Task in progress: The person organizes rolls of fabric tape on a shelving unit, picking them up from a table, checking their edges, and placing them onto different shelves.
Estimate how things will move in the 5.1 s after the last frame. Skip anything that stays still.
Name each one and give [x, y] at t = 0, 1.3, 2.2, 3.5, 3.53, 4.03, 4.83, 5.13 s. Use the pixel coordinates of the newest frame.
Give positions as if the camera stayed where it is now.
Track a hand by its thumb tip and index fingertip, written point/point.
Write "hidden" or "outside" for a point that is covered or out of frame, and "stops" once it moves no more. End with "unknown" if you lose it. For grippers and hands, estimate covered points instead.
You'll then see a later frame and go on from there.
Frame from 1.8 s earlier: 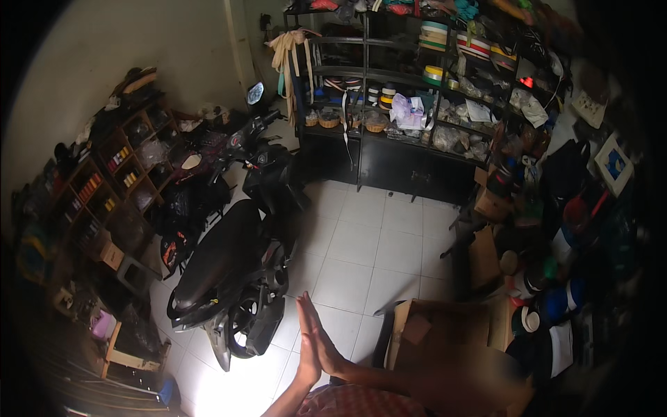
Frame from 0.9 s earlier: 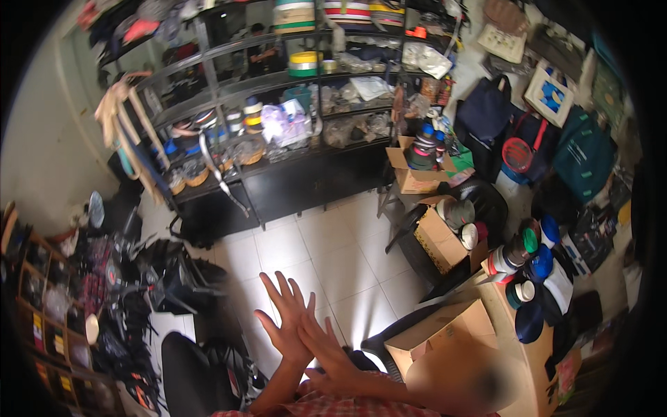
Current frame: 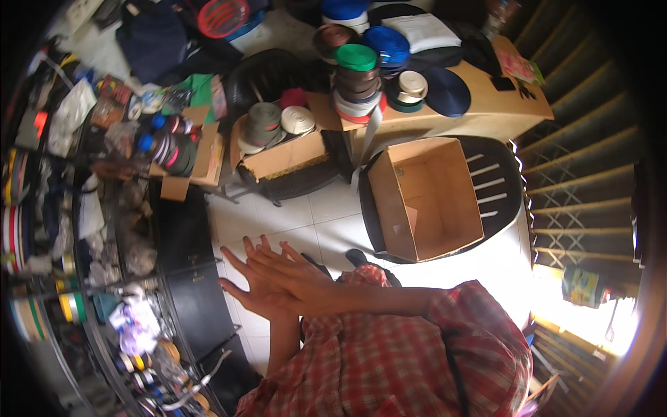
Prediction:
large navy webbing roll: [446, 92] [446, 92] [443, 102] [479, 101] [475, 98] [370, 68] [185, 192] [159, 267]
left hand: [219, 283]/[221, 248] [324, 110]/[355, 106] [385, 108]/[396, 116] [351, 121]/[361, 123] [354, 122]/[362, 122] [360, 56]/[343, 38] [166, 217]/[152, 213] [145, 291]/[137, 292]
right hand: [275, 303]/[251, 260] [323, 127]/[336, 95] [449, 114]/[463, 123] [498, 100]/[508, 96] [498, 98]/[507, 94] [405, 66]/[415, 49] [178, 164]/[173, 159] [148, 243]/[143, 239]

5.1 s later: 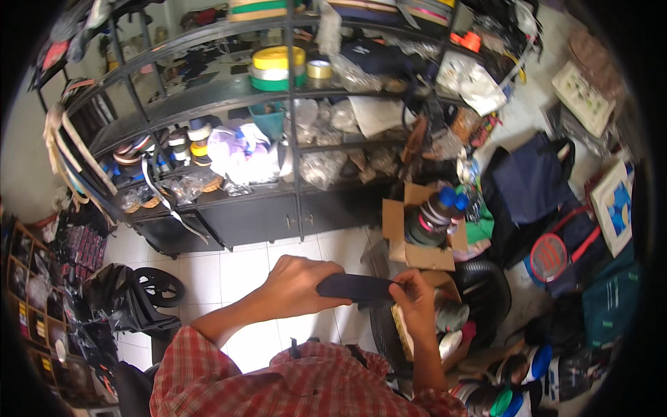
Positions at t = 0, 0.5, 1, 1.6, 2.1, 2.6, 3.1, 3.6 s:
large navy webbing roll: [359, 289] [279, 196] [272, 98] [194, 47] [189, 28] [197, 31] [193, 31] [202, 26]
left hand: [347, 301]/[340, 279] [273, 221]/[266, 189] [224, 103]/[229, 100] [161, 46]/[170, 47] [175, 14]/[182, 20] [187, 21]/[191, 26] [204, 19]/[198, 23] [225, 16]/[222, 21]
right hand: [392, 288]/[397, 283] [330, 222]/[328, 190] [313, 138]/[321, 116] [234, 34]/[247, 18] [194, 53]/[208, 24] [193, 47]/[208, 23] [180, 41]/[186, 20] [183, 46]/[183, 28]

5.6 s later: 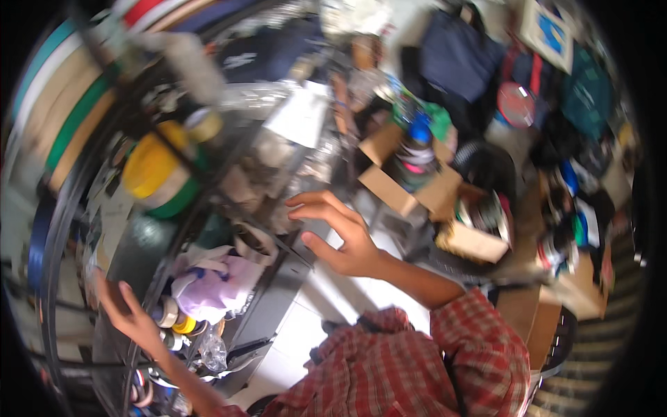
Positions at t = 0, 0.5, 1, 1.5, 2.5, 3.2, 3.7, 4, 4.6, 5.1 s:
left hand: [120, 284]/[101, 272] [423, 214]/[424, 231] [472, 203]/[470, 211] [461, 182]/[458, 186] [507, 186]/[505, 198] [501, 192]/[500, 203] [499, 198]/[497, 207] [499, 198]/[497, 208] [494, 216]/[495, 226] [509, 214]/[509, 224]
right hand: [307, 236]/[297, 219] [493, 266]/[494, 256] [496, 254]/[494, 250] [492, 220]/[491, 217] [544, 216]/[542, 214] [576, 246]/[579, 257] [584, 242]/[586, 249] [587, 212]/[592, 215] [555, 176]/[563, 165] [557, 177]/[561, 164]

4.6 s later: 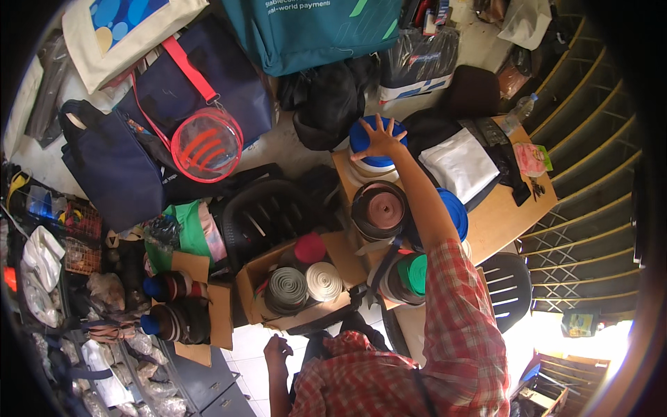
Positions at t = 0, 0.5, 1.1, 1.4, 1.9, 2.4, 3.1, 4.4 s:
bright blue webbing roll: [376, 140] [377, 139] [377, 139] [392, 111] [374, 67] [499, 32] outside hidden
left hand: [274, 335]/[284, 341] [290, 321]/[299, 328] [291, 327]/[301, 332] [286, 325]/[297, 329] [292, 301]/[302, 304] [313, 298]/[322, 303] [276, 263]/[289, 267] unknown
right hand: [354, 161]/[363, 121] [359, 156]/[361, 119] [367, 148]/[362, 114] [385, 106]/[393, 77] [366, 79]/[380, 16] [490, 7]/[531, 25] unknown

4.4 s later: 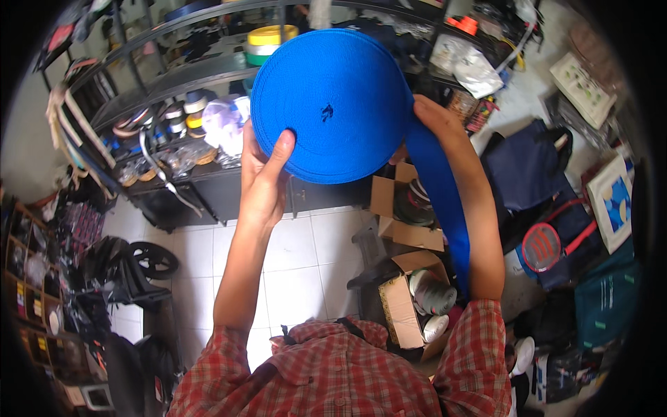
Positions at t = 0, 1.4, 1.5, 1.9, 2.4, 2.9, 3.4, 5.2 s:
bright blue webbing roll: [330, 106] [216, 197] [198, 196] [145, 173] [165, 165] [168, 189] [243, 214] [445, 296]
left hand: [291, 131]/[275, 107] [188, 212]/[169, 188] [163, 211]/[149, 191] [110, 177]/[109, 167] [153, 156]/[152, 147] [157, 179]/[161, 168] [240, 206]/[252, 191] [453, 299]/[451, 296]
right hand: [422, 96]/[395, 103] [307, 71]/[305, 66] [321, 83]/[321, 78] [327, 110]/[334, 107] [270, 138]/[272, 137] [267, 202]/[270, 201] [367, 258]/[374, 251] [416, 358]/[422, 363]

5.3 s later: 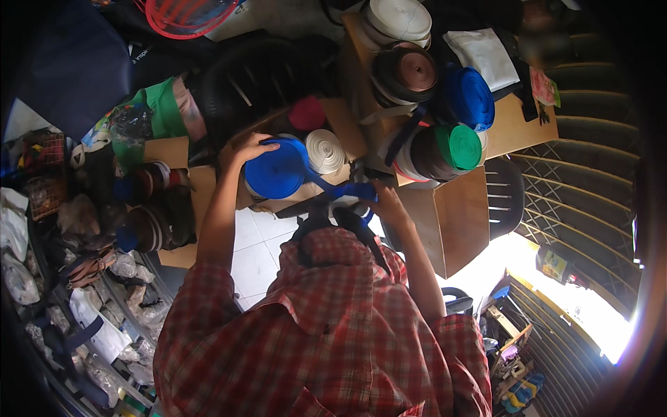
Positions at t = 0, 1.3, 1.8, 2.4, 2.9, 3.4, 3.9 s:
bright blue webbing roll: [276, 167] [288, 167] [299, 169] [304, 190] [298, 184] [290, 174] [284, 168]
left hand: [281, 147]/[276, 141] [317, 138]/[319, 139] [345, 197]/[343, 191] [363, 214]/[361, 224] [386, 197]/[366, 196] [339, 200]/[326, 203] [352, 206]/[336, 207]
right hand: [362, 201]/[369, 185] [374, 239]/[382, 223] [381, 227]/[376, 216] [389, 239]/[376, 235] [395, 192]/[404, 187] [415, 169]/[422, 167] [504, 109]/[503, 97]

